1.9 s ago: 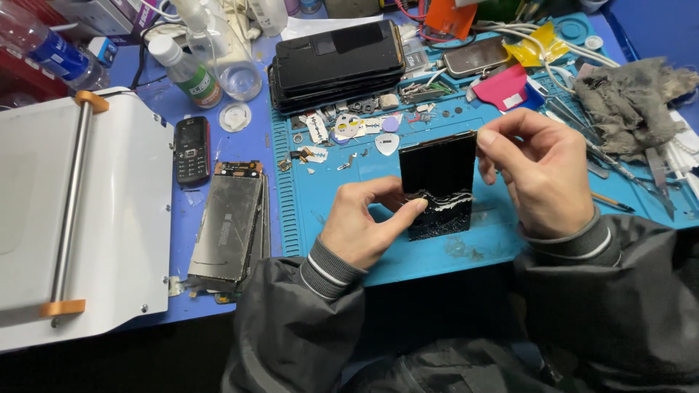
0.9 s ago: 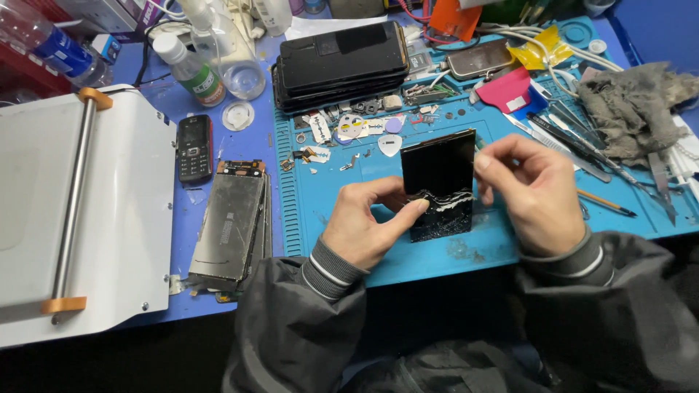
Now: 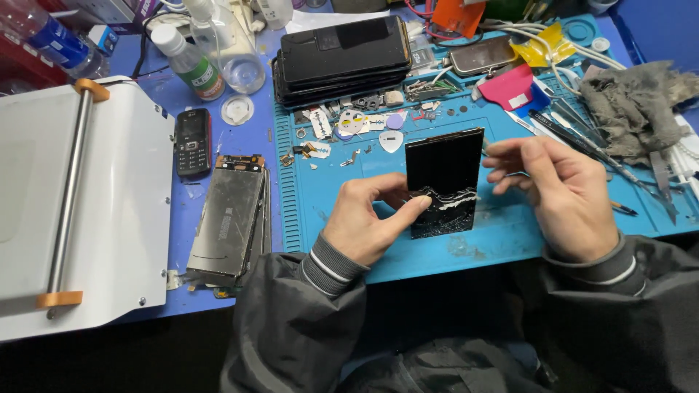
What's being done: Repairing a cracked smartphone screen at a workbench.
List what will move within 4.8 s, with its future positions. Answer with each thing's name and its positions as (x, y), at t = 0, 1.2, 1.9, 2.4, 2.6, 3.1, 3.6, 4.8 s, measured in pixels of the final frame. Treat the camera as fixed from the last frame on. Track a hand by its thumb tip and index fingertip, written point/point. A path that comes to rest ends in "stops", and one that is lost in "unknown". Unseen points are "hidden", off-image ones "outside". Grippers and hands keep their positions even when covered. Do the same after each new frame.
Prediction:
right hand: (526, 143)/(491, 150) (472, 196)/(464, 175) (471, 179)/(486, 210) (470, 206)/(472, 202) (469, 192)/(469, 198) (466, 190)/(468, 203) (471, 183)/(489, 210) (468, 190)/(468, 195)

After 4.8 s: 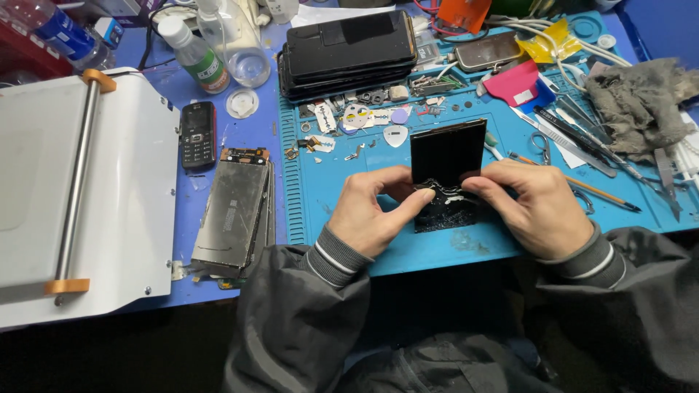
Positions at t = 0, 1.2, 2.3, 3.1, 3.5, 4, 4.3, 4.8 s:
right hand: (472, 184)/(472, 189) (475, 198)/(475, 197) (478, 187)/(482, 188) (478, 185)/(484, 187) (482, 183)/(483, 185) (494, 197)/(492, 199) (496, 191)/(500, 192) (485, 190)/(483, 190)

